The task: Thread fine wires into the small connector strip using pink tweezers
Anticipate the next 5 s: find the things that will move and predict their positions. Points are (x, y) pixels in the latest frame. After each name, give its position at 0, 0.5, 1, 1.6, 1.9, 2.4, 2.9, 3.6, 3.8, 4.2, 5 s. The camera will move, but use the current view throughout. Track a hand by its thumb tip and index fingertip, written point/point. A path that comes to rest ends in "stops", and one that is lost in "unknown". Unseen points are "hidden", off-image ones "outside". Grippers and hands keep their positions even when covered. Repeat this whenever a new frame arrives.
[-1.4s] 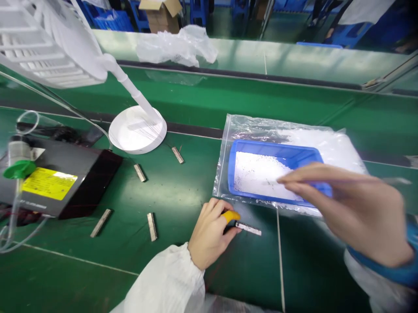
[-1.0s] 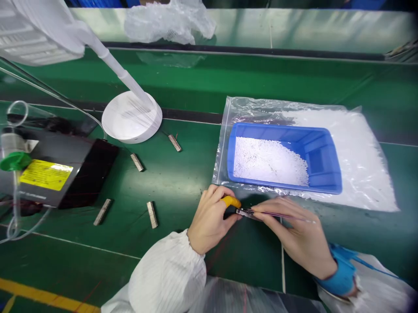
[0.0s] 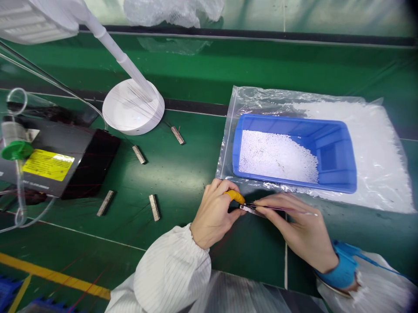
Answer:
pink tweezers: (282, 210) (280, 208) (280, 199) (282, 198) (284, 199) (282, 199) (285, 198) (282, 204) (280, 208) (267, 213) (317, 158)
right hand: (261, 211)/(256, 205) (259, 211)/(255, 206) (260, 204)/(257, 201) (261, 203)/(259, 200) (264, 204)/(262, 199) (261, 202)/(260, 198) (264, 203)/(261, 198) (261, 207)/(261, 203) (259, 209)/(259, 204) (255, 211)/(254, 210) (287, 164)/(285, 158)

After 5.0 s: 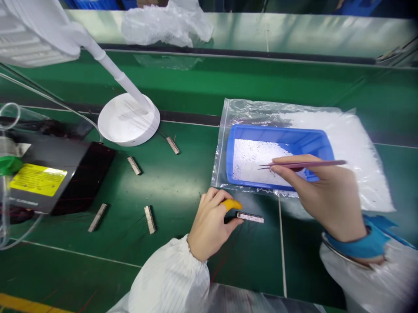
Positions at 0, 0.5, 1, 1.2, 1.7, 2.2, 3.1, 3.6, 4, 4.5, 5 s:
pink tweezers: (302, 164) (274, 161) (281, 157) (281, 158) (283, 159) (275, 218) (275, 215) (272, 213) (273, 213) (269, 216) (273, 219)
small connector strip with fine wires: (250, 217) (250, 217) (250, 216) (250, 217) (250, 217) (246, 217) (246, 216) (246, 216) stops
right hand: (277, 171)/(275, 165) (257, 167)/(259, 165) (266, 163)/(267, 163) (265, 164)/(267, 165) (266, 165)/(267, 165) (257, 219)/(252, 214) (256, 216)/(252, 211) (255, 214)/(250, 212) (254, 214)/(251, 212) (252, 217)/(248, 212) (255, 218)/(251, 213)

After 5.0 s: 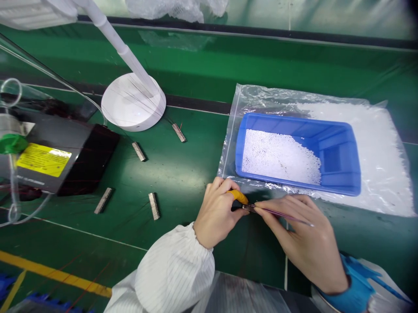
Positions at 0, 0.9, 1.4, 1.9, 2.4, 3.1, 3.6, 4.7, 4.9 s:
pink tweezers: (281, 215) (293, 155) (282, 146) (282, 142) (282, 142) (292, 218) (305, 215) (289, 216) (288, 215)
small connector strip with fine wires: (248, 207) (256, 211) (256, 211) (255, 212) (256, 212) (253, 210) (256, 211) (252, 209) (251, 209)
right hand: (262, 212)/(258, 207) (275, 162)/(273, 159) (267, 152)/(266, 152) (266, 147)/(265, 149) (267, 146)/(266, 147) (271, 216)/(266, 210) (279, 213)/(274, 205) (267, 213)/(264, 208) (267, 214)/(264, 207)

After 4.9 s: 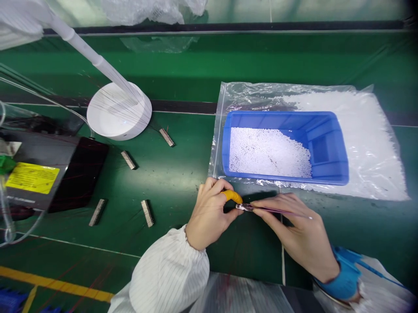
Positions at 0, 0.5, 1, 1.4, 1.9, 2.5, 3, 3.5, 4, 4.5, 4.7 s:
pink tweezers: (278, 211) (278, 212) (274, 211) (274, 216) (322, 164) (292, 153) (292, 153) (291, 211) (273, 209) (280, 211) (288, 207)
right hand: (258, 211)/(254, 206) (258, 210)/(254, 207) (255, 210)/(252, 206) (258, 213)/(251, 208) (295, 171)/(293, 161) (275, 159)/(275, 156) (276, 157)/(275, 155) (269, 211)/(262, 205) (255, 209)/(251, 205) (263, 211)/(257, 206) (267, 208)/(262, 201)

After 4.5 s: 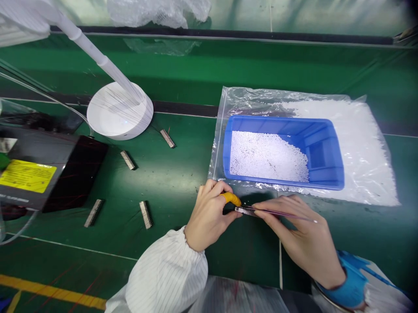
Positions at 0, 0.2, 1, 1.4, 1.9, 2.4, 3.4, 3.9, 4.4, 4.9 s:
pink tweezers: (280, 214) (287, 210) (280, 210) (276, 211) (279, 210) (275, 212) (262, 219) (365, 192) (306, 160) (296, 158)
right hand: (262, 214)/(257, 209) (266, 211)/(262, 204) (261, 210)/(257, 205) (257, 212)/(252, 209) (260, 212)/(255, 208) (256, 213)/(253, 209) (252, 216)/(246, 213) (315, 193)/(315, 178) (286, 163)/(283, 160) (280, 162)/(278, 159)

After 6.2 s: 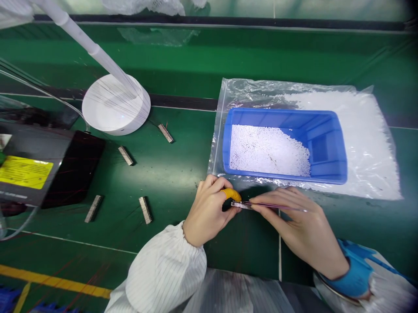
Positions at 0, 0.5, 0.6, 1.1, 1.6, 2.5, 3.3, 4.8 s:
pink tweezers: (274, 206) (280, 206) (277, 205) (277, 201) (276, 194) (272, 190) (290, 204) (274, 210)
right hand: (258, 207)/(253, 203) (261, 210)/(256, 202) (259, 209)/(254, 203) (260, 207)/(254, 202) (258, 200)/(254, 197) (255, 197)/(252, 195) (267, 206)/(261, 199) (256, 210)/(252, 204)

